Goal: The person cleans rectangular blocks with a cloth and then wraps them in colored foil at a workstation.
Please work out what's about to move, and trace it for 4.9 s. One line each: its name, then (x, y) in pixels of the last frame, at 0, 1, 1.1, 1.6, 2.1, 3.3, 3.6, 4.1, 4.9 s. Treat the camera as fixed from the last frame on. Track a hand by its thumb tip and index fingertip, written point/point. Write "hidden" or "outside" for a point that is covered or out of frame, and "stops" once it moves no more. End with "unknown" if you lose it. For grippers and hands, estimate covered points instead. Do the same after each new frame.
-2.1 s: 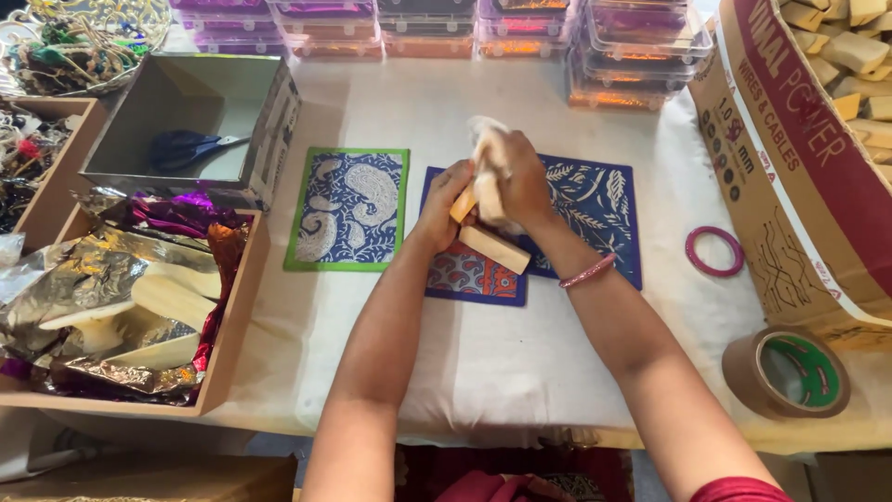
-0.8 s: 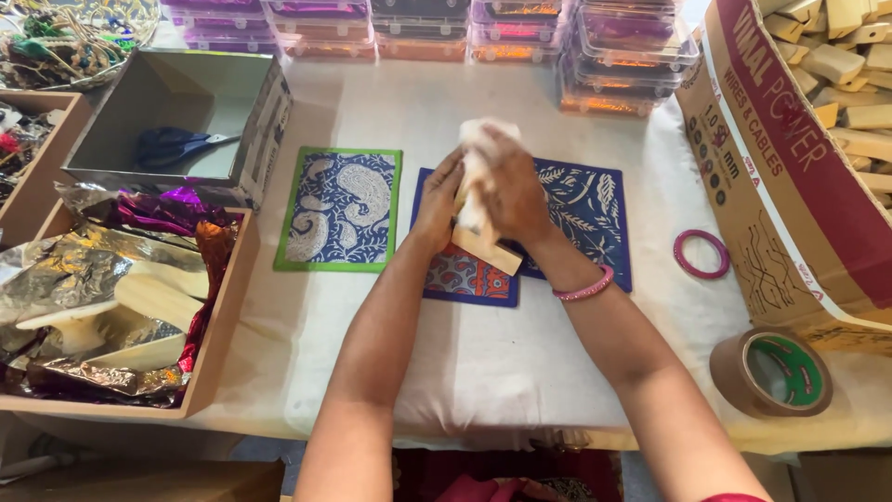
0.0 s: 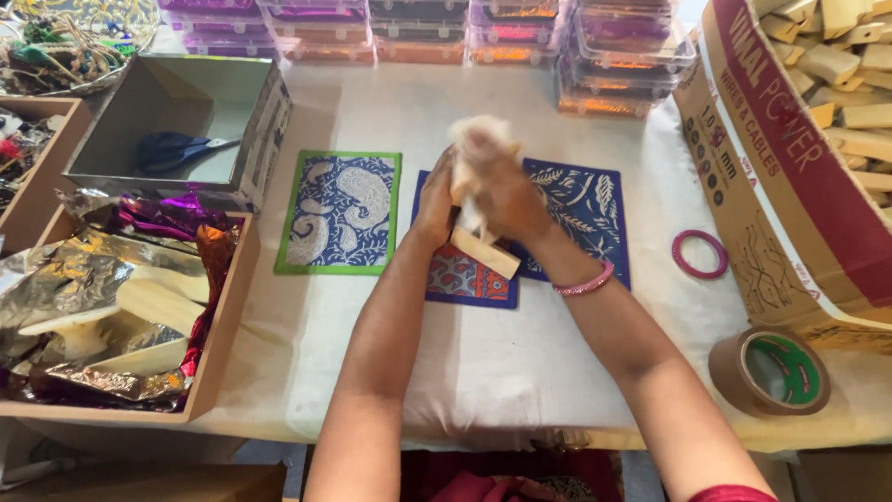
white cleaning cloth: (477, 165) (503, 163) (516, 184) (505, 181) (517, 164) (501, 176) (476, 183) (478, 185) (468, 196)
pale yellow rectangular block: hidden (488, 172) (489, 165) (457, 167) (474, 160) (428, 181) stops
pale yellow rectangular block: (485, 252) (485, 252) (485, 252) (485, 252) (485, 252) (490, 206) (462, 205) (454, 199) (460, 167)
left hand: (448, 154)/(465, 145) (486, 176)/(486, 155) (491, 182)/(492, 150) (456, 160)/(444, 142) (463, 165)/(446, 169) (480, 171)/(485, 158) (447, 160)/(469, 149) (422, 156)/(461, 146) (465, 178)/(469, 154)
right hand: (475, 172)/(475, 136) (501, 168)/(493, 137) (528, 160)/(524, 137) (501, 181)/(494, 149) (504, 170)/(507, 131) (504, 179)/(507, 143) (468, 194)/(460, 152) (481, 209)/(458, 193) (466, 205)/(478, 158)

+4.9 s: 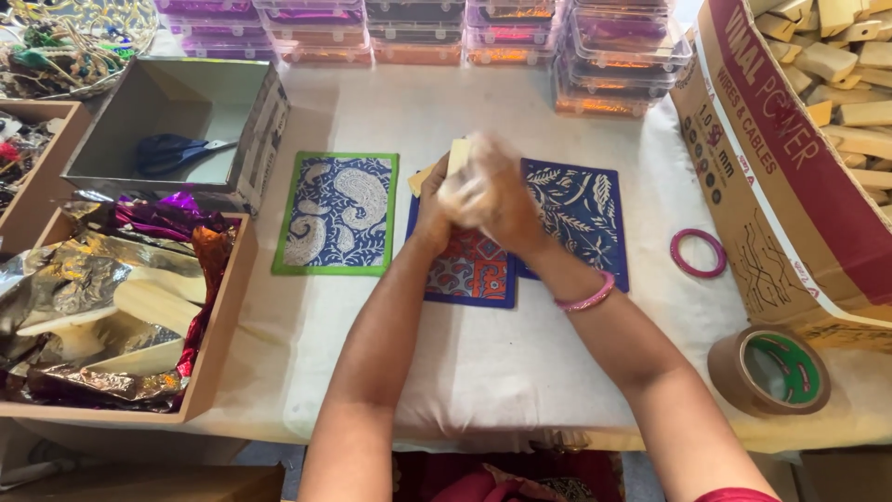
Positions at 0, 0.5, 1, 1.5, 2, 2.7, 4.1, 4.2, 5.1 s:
white cleaning cloth: (467, 191) (462, 181) (456, 184) (450, 185) (465, 181) (476, 167) (515, 160) (476, 165) (494, 211)
pale yellow rectangular block: (424, 180) (424, 180) (424, 180) (424, 180) (424, 180) (461, 172) (518, 195) (511, 192) (442, 162)
pale yellow rectangular block: (459, 162) (469, 151) (471, 152) (467, 184) (463, 213) (490, 245) (491, 201) (470, 214) (441, 159)
left hand: (464, 173)/(468, 149) (448, 164)/(470, 152) (450, 162)/(466, 142) (452, 164)/(473, 159) (465, 178)/(476, 163) (474, 186)/(458, 155) (488, 221)/(481, 173) (469, 187)/(460, 161) (457, 174)/(430, 128)
right hand: (465, 200)/(477, 152) (456, 200)/(456, 159) (464, 194)/(458, 158) (458, 196)/(454, 157) (476, 194)/(464, 172) (488, 183)/(477, 157) (535, 150)/(534, 129) (503, 171)/(507, 140) outside

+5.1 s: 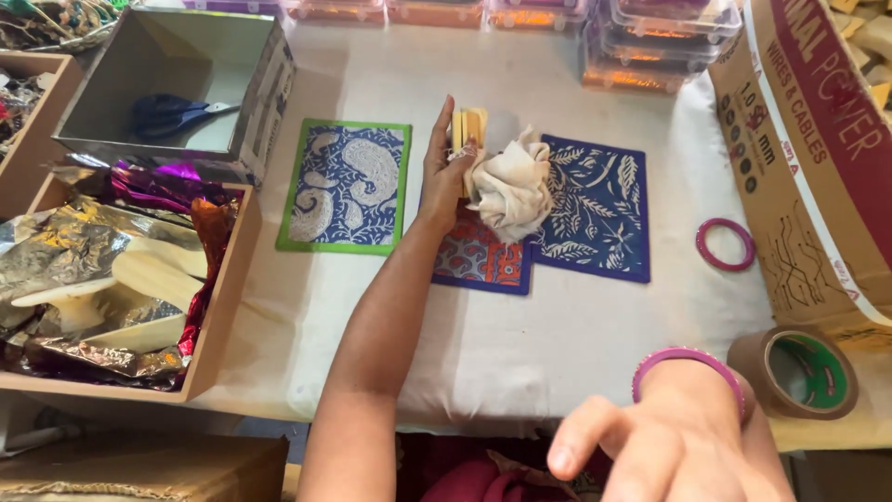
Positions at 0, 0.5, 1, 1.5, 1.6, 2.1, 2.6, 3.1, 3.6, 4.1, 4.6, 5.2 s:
white cleaning cloth: (511, 188) (511, 188) (493, 187) (487, 165) (479, 171) (512, 138) (520, 140) (488, 144) (473, 163) (494, 143) (517, 140) (538, 130)
pale yellow rectangular block: (477, 132) (481, 139) (461, 147) (474, 166) (477, 170) (490, 189) (477, 169) (464, 147) (450, 125) (485, 186) (499, 155) (516, 142)
left hand: (475, 150)/(449, 98) (477, 148)/(454, 104) (453, 133)/(439, 101) (477, 138)/(496, 113) (475, 133)/(502, 121) (485, 147)/(494, 125) (503, 176)/(498, 118) (487, 150)/(479, 108) (448, 131)/(441, 103) (478, 146)/(495, 128) (497, 150)/(489, 115) (513, 156)/(497, 108)
right hand: outside outside (484, 219)/(481, 166) (486, 187)/(478, 156) (470, 202)/(459, 172) (507, 150)/(519, 110) (507, 156)/(516, 142) (484, 162)/(499, 120) (483, 161)/(481, 137) (500, 167)/(504, 122) (525, 144)/(512, 138) (535, 145)/(543, 124)

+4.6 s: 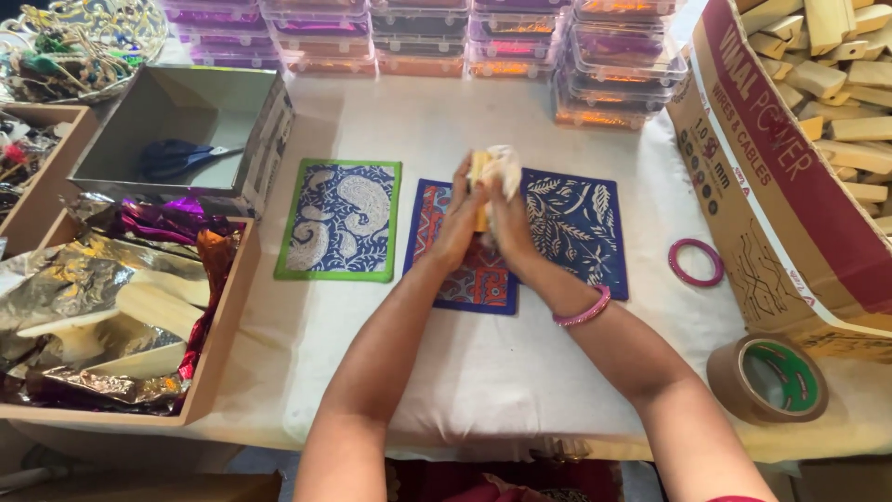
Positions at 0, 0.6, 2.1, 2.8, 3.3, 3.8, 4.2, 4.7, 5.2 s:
white cleaning cloth: (502, 174) (519, 164) (496, 175) (513, 157) (486, 183) (470, 199) (527, 165) (512, 174) (515, 166)
pale yellow rectangular block: (479, 188) (497, 176) hidden (490, 216) (469, 227) (445, 170) (482, 184) (486, 193) (490, 203)
left hand: (481, 184)/(473, 153) (496, 189)/(479, 146) (497, 216)/(491, 162) (478, 189)/(486, 176) (466, 191)/(478, 176) (449, 177)/(435, 145) (481, 191)/(463, 159) (480, 214)/(452, 144) (495, 217)/(463, 149)
right hand: (508, 177)/(496, 172) (517, 178)/(523, 159) (493, 197)/(497, 179) (493, 181)/(503, 145) (478, 204)/(470, 161) (465, 206)/(468, 186) (517, 173)/(534, 154) (492, 204)/(489, 171) (505, 200)/(496, 173)

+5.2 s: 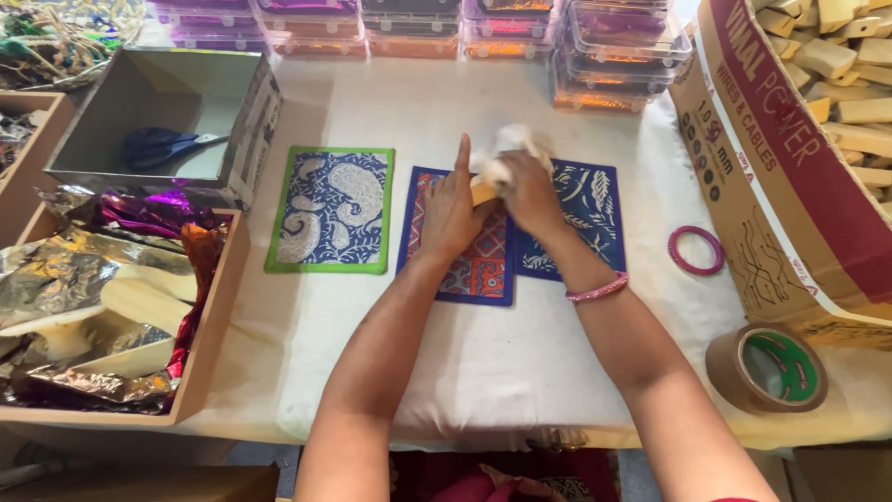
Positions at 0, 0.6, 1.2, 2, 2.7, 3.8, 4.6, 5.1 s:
white cleaning cloth: (509, 153) (471, 151) (498, 155) (467, 186) (502, 163) (497, 168) (481, 171) (465, 191)
pale yellow rectangular block: (484, 191) hidden hidden (437, 143) (491, 184) hidden (467, 220) (439, 157)
left hand: (488, 205)/(455, 135) (461, 172)/(475, 160) (483, 179)/(477, 139) (430, 157)/(447, 141) (498, 194)/(492, 159) (500, 188)/(477, 143) (464, 178)/(476, 168) (438, 162)/(437, 139)
right hand: (499, 188)/(489, 160) (468, 177)/(476, 131) (516, 147)/(496, 145) (459, 208)/(458, 162) (511, 155)/(507, 154) (485, 166)/(493, 145) (476, 194)/(462, 153) (457, 203)/(461, 171)

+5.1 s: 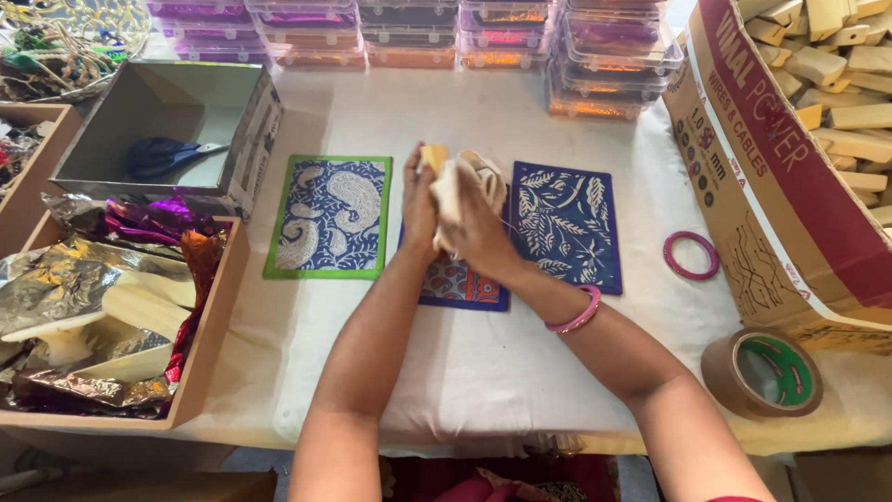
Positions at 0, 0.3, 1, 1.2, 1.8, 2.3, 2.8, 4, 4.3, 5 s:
white cleaning cloth: (461, 195) (458, 207) (512, 169) (526, 164) (490, 165) (462, 181) (479, 160) (471, 167) (480, 161) (475, 175)
pale yellow rectangular block: (435, 162) (437, 163) (474, 210) (483, 212) (476, 207) (470, 205) (465, 202) (457, 204) (467, 204) (459, 204)
pale yellow rectangular block: hidden (430, 163) (467, 193) (491, 195) hidden hidden hidden (468, 206) (478, 203) hidden
left hand: (434, 167)/(433, 144) (440, 170)/(421, 146) (476, 197)/(487, 185) (475, 197)/(494, 183) (467, 185)/(480, 167) (446, 173)/(471, 162) (448, 174)/(466, 167) (445, 172)/(462, 158) (456, 175)/(468, 161) (455, 175)/(464, 150)
right hand: (453, 208)/(457, 176) (448, 214)/(460, 165) (519, 168)/(524, 143) (537, 161)/(543, 138) (482, 173)/(486, 142) (460, 197)/(457, 149) (485, 173)/(481, 144) (472, 192)/(472, 154) (478, 180)/(473, 155) (477, 190)/(473, 163)

